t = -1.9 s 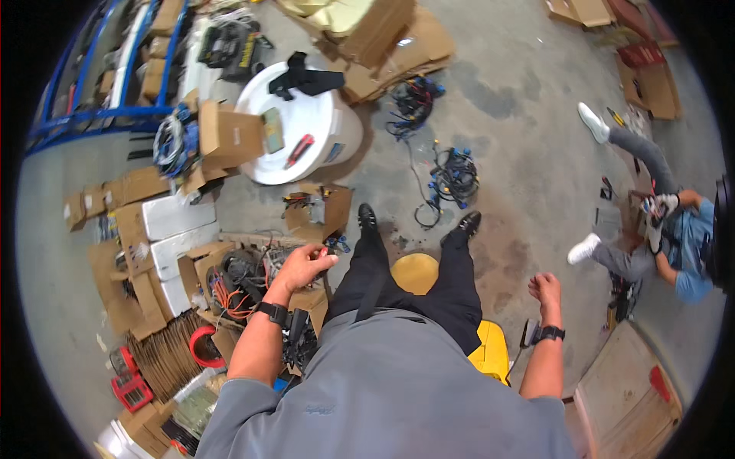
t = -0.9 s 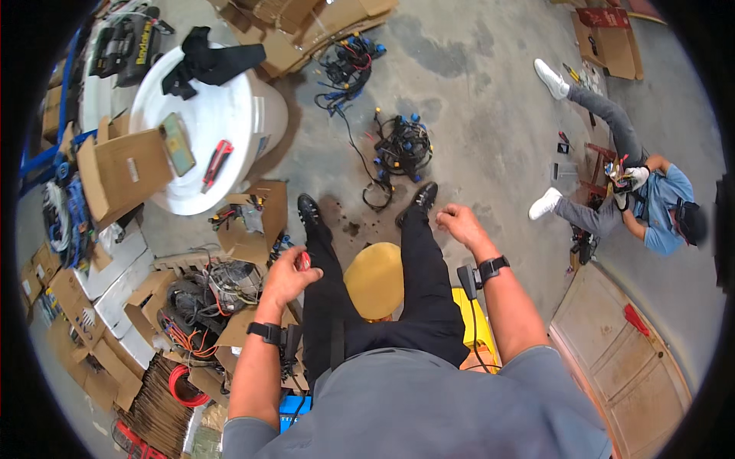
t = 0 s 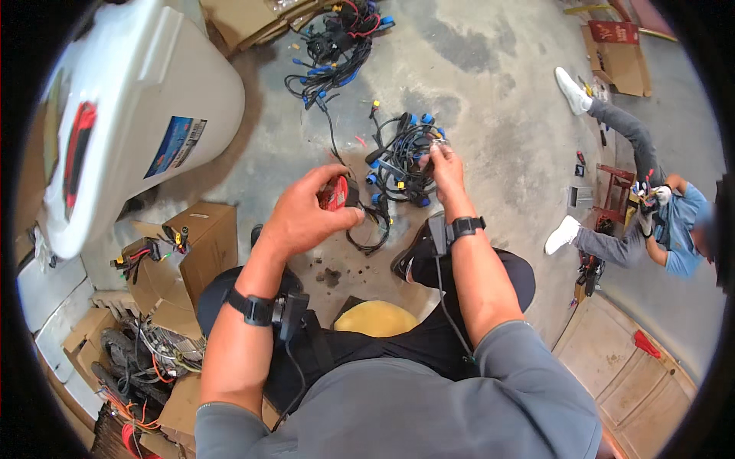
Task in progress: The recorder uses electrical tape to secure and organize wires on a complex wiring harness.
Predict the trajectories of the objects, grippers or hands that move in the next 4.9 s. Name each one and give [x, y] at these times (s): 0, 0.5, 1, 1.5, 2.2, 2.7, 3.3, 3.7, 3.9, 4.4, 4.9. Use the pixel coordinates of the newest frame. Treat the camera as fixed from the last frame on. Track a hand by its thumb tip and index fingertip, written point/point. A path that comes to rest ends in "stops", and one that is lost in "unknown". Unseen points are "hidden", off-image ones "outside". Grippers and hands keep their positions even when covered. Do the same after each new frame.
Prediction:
black electrical tape roll: [340, 193] [325, 238] [343, 295] [341, 249] [354, 232] [353, 207] [374, 181] [371, 176] [374, 172] [381, 171] [381, 169]
black wiring harness with blue connectors: [407, 158] [414, 208] [424, 233] [428, 148] [412, 195] [435, 153] [438, 148] [436, 147] [438, 146] [441, 145] [442, 142]
round red paper label with white back: [334, 193] hidden hidden hidden hidden hidden [368, 184] [366, 179] [368, 174] [380, 175] [380, 173]
left hand: [356, 217]/[346, 172] [340, 205]/[351, 190] [364, 271]/[372, 240] [369, 216]/[372, 214] [375, 190]/[379, 195] [346, 150]/[363, 167] [351, 166]/[348, 152] [348, 160]/[345, 158] [348, 164]/[342, 162] [355, 166]/[343, 152] [348, 163]/[337, 149]
right hand: [433, 145]/[426, 146] [481, 185]/[455, 171] [398, 257]/[384, 244] [408, 211]/[391, 209] [403, 186]/[395, 182] [380, 229]/[385, 201] [403, 178]/[380, 194] [397, 189]/[375, 193] [403, 176]/[379, 188] [421, 154]/[389, 178] [418, 177]/[396, 187]

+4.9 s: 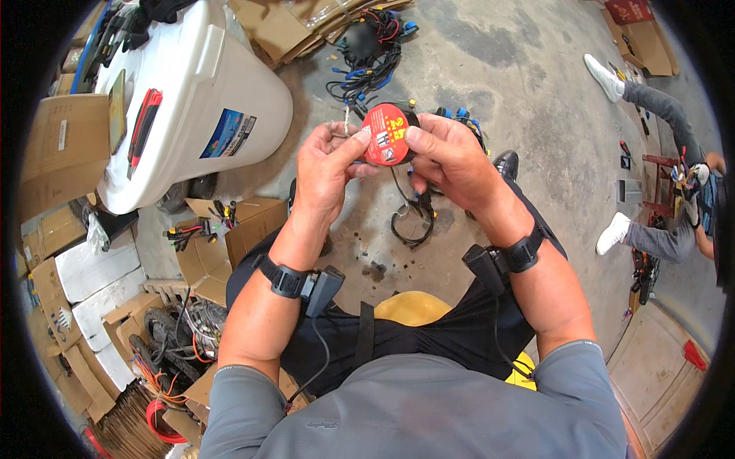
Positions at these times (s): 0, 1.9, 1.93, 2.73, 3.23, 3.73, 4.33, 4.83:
black electrical tape roll: [389, 134] [388, 146] [387, 146] [384, 149] [386, 150] [391, 165] [414, 138] [408, 147]
black wiring harness with blue connectors: [463, 124] [461, 127] [460, 128] [458, 131] [458, 129] [463, 123] [446, 176] [446, 180]
round red paper label with white back: [385, 134] [377, 180] stops
left hand: [364, 134]/[356, 127] [373, 140]/[363, 128] [372, 140]/[362, 128] [372, 143]/[360, 130] [375, 145]/[361, 129] [381, 154]/[374, 145] [355, 138]/[351, 123] [379, 154]/[365, 103]
right hand: [412, 130]/[402, 147] [410, 125]/[388, 149] [409, 126]/[387, 150] [387, 167]/[381, 158] [395, 147]/[389, 162] [407, 162]/[397, 143] [427, 146]/[432, 128] [423, 148]/[419, 128]

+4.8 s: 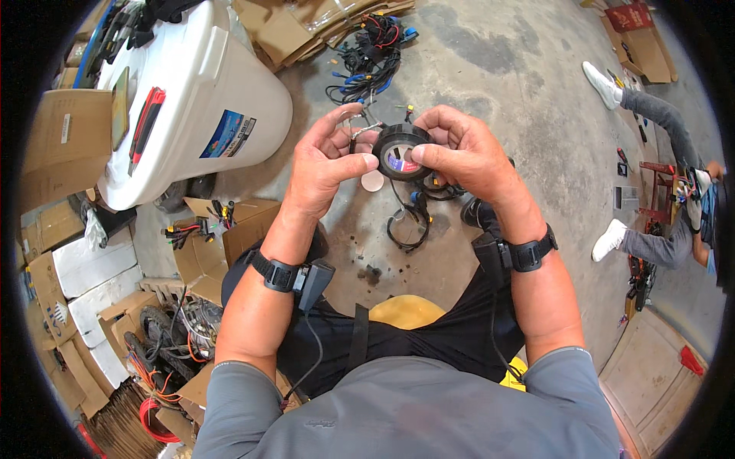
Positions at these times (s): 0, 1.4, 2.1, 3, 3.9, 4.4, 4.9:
black electrical tape roll: [403, 151] [384, 157] stops
black wiring harness with blue connectors: [440, 184] [452, 127] [457, 134] [455, 135] [451, 126] stops
left hand: [374, 158]/[362, 108] [372, 168]/[366, 117] [384, 180]/[383, 132] [385, 174]/[378, 128] [380, 165]/[372, 126] stops
right hand: [417, 152]/[414, 133] [406, 161]/[394, 162] [389, 162]/[407, 178] [400, 161]/[398, 173] [401, 172]/[396, 147] [406, 170]/[399, 148] [405, 172]/[403, 153]

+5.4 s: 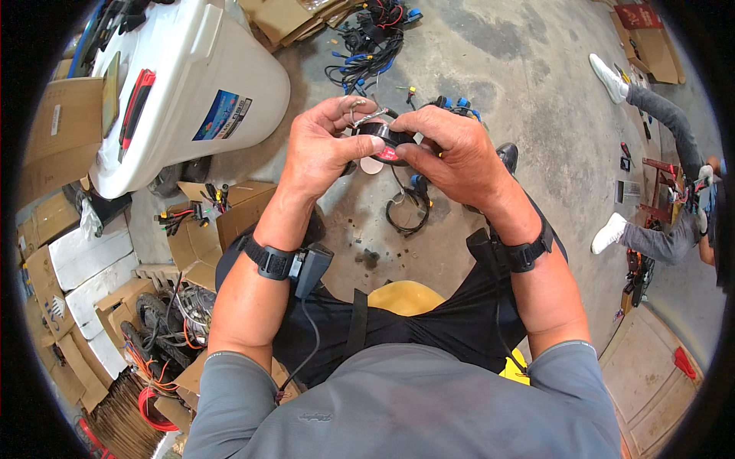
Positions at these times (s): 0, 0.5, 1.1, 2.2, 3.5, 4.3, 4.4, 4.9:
left hand: [380, 144]/[374, 107] [381, 147]/[377, 110] [383, 148]/[378, 107] [388, 156]/[389, 119] [383, 142]/[377, 106] [389, 159]/[389, 124] stops
right hand: [406, 153]/[399, 127] [407, 154]/[406, 134] [405, 150]/[404, 130] [411, 155]/[408, 147] [416, 146]/[402, 133] [408, 160]/[407, 150] stops

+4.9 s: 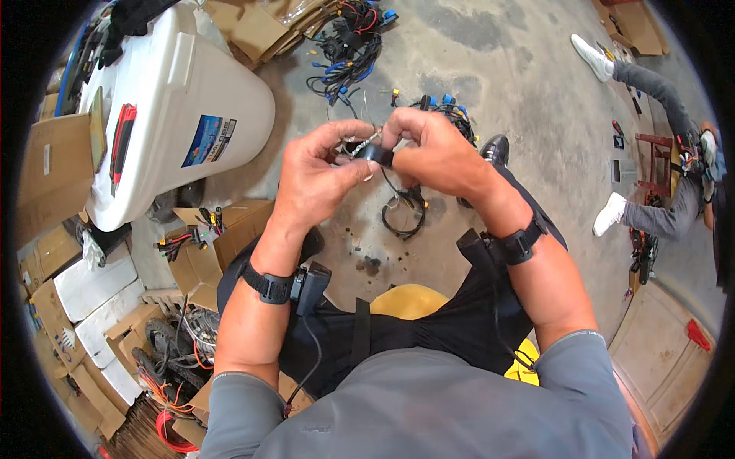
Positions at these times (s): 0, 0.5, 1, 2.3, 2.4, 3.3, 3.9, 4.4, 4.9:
black electrical tape roll: [376, 154] [362, 137] [370, 136] [370, 140] [372, 140] [376, 159] [369, 198] [374, 173] [373, 169]
black wiring harness with blue connectors: [448, 114] [449, 113] [449, 113] [447, 113] [449, 111] [444, 114] [450, 150] [465, 147] [447, 139]
left hand: [374, 172]/[367, 135] [361, 149]/[348, 118] [370, 148]/[357, 121] [374, 149]/[369, 123] [376, 149]/[371, 123] [365, 153]/[354, 122] [321, 194]/[313, 173] [368, 189]/[336, 131] [385, 154]/[369, 126]
right hand: [395, 162]/[389, 156] [395, 146]/[387, 122] [398, 136]/[385, 113] [395, 132]/[373, 98] [393, 131]/[380, 99] [389, 168]/[390, 145] [389, 194]/[384, 171] [397, 201]/[400, 174] [389, 206]/[390, 170]

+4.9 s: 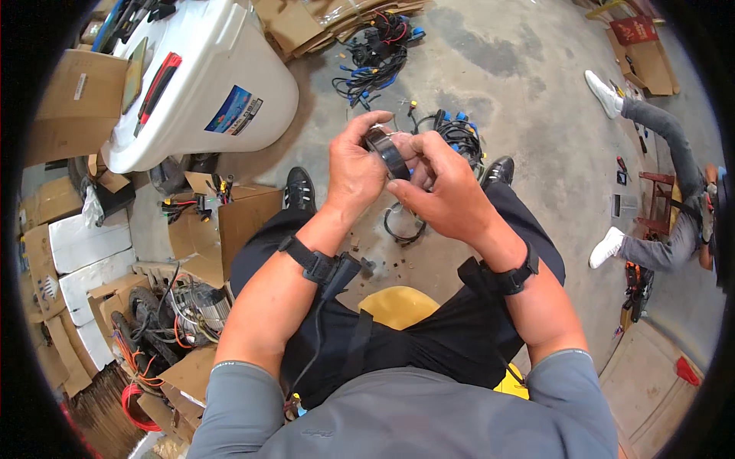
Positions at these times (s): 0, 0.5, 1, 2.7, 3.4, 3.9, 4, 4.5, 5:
black electrical tape roll: [387, 154] [377, 153] [381, 154] [381, 155] [381, 153] [381, 155] [381, 155] [371, 141] [377, 142]
left hand: [399, 144]/[388, 118] [395, 139]/[382, 107] [394, 135]/[387, 105] [386, 132]/[385, 104] [382, 132]/[384, 104] [384, 131]/[383, 104] [386, 132]/[385, 104] [369, 120]/[368, 94] [353, 129]/[370, 91]
right hand: [397, 186]/[403, 153] [391, 185]/[391, 171] [394, 173]/[385, 165] [395, 172]/[379, 160] [395, 171]/[378, 159] [392, 170]/[380, 163] [394, 171]/[381, 164] [401, 161]/[392, 140] [401, 157]/[399, 132]

